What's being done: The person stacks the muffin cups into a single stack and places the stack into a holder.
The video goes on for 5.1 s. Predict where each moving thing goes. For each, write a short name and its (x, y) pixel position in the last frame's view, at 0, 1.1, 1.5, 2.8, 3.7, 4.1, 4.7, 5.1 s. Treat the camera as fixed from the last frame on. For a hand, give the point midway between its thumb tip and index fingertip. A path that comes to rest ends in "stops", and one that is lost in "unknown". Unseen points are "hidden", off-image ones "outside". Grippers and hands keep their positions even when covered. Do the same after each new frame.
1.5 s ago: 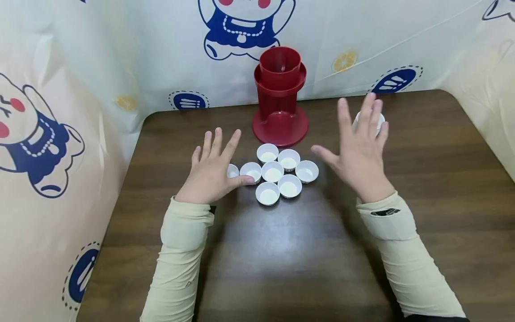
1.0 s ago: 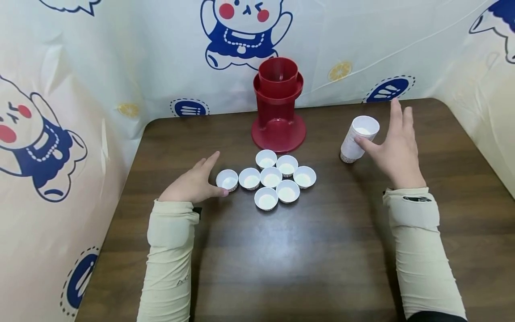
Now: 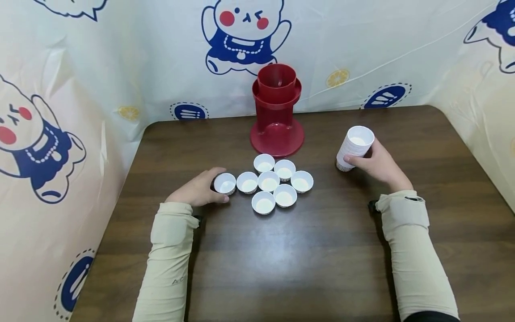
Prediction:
stack of white muffin cups: (354, 148) (352, 150) (352, 150) (339, 155) stops
white muffin cup: (224, 184) (213, 170) (216, 160) (297, 123) (329, 130) (331, 133) (346, 135) (344, 142)
left hand: (219, 183) (208, 170) (212, 157) (289, 120) (322, 126) (325, 130) (339, 131) (337, 138)
right hand: (344, 147) (342, 149) (340, 149) (325, 156) stops

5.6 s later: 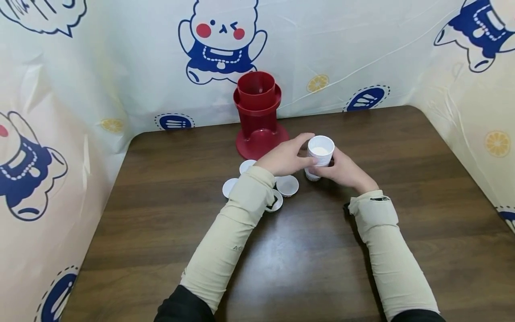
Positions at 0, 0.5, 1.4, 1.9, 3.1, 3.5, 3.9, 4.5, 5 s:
white muffin cup: (230, 188) (230, 188) (230, 188) (229, 187) (247, 144) (293, 133) (298, 140) (307, 141) (316, 141)
left hand: (309, 148) (273, 154) (222, 183) (226, 186) (247, 142) (290, 130) (296, 137) (304, 139) (313, 136)

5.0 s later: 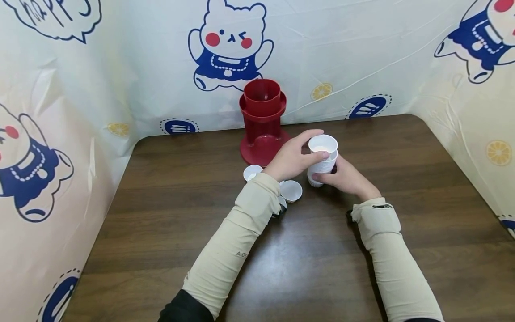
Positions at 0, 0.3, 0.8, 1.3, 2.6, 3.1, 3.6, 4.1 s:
left hand: (318, 142) (321, 143) (318, 150) (313, 157) (247, 160) (244, 167) (248, 173) (249, 174)

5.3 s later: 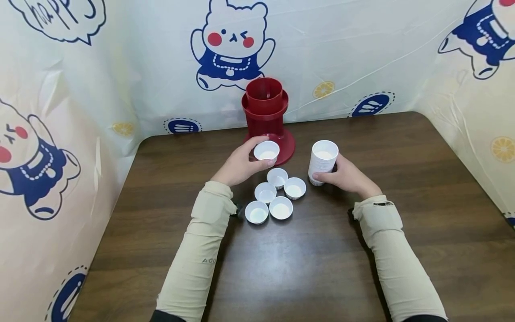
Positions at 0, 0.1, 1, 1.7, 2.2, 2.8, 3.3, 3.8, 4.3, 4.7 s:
white muffin cup: (266, 153) (270, 150) (303, 154) (305, 147) (307, 146) (313, 146) (316, 145) (320, 144) (324, 143) (326, 143)
left hand: (264, 149) (267, 146) (300, 151) (301, 143) (304, 143) (310, 143) (311, 142) (316, 141) (320, 138) (323, 138)

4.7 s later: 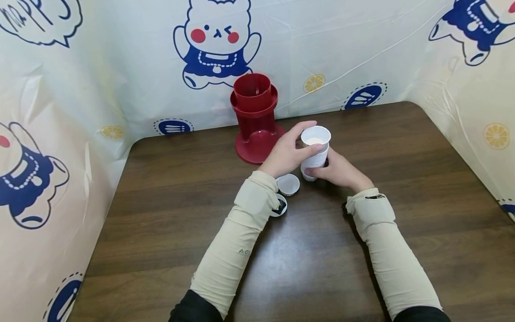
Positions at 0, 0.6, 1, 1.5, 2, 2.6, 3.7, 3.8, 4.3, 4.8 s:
white muffin cup: (251, 215) (251, 215) (251, 215) (251, 215) (251, 215) (248, 212) (236, 210) (236, 207) (248, 185) (276, 157)
left hand: (313, 134) (311, 144) (303, 150) (282, 173) (245, 192) (241, 211) (232, 211) (233, 208) (244, 183) (271, 155)

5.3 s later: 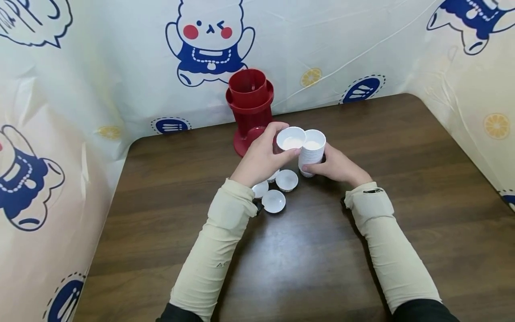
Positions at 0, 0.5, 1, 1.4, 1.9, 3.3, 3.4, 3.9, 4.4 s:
white muffin cup: (291, 140) (295, 135) (304, 133) (311, 135) (311, 142) stops
white muffin cup: (260, 189) (260, 189) hidden hidden hidden (255, 188) (256, 189) (244, 188) (242, 165)
left hand: (287, 139) (290, 132) (300, 129) (306, 131) (305, 140) (249, 189) (251, 190) (241, 188) (238, 166)

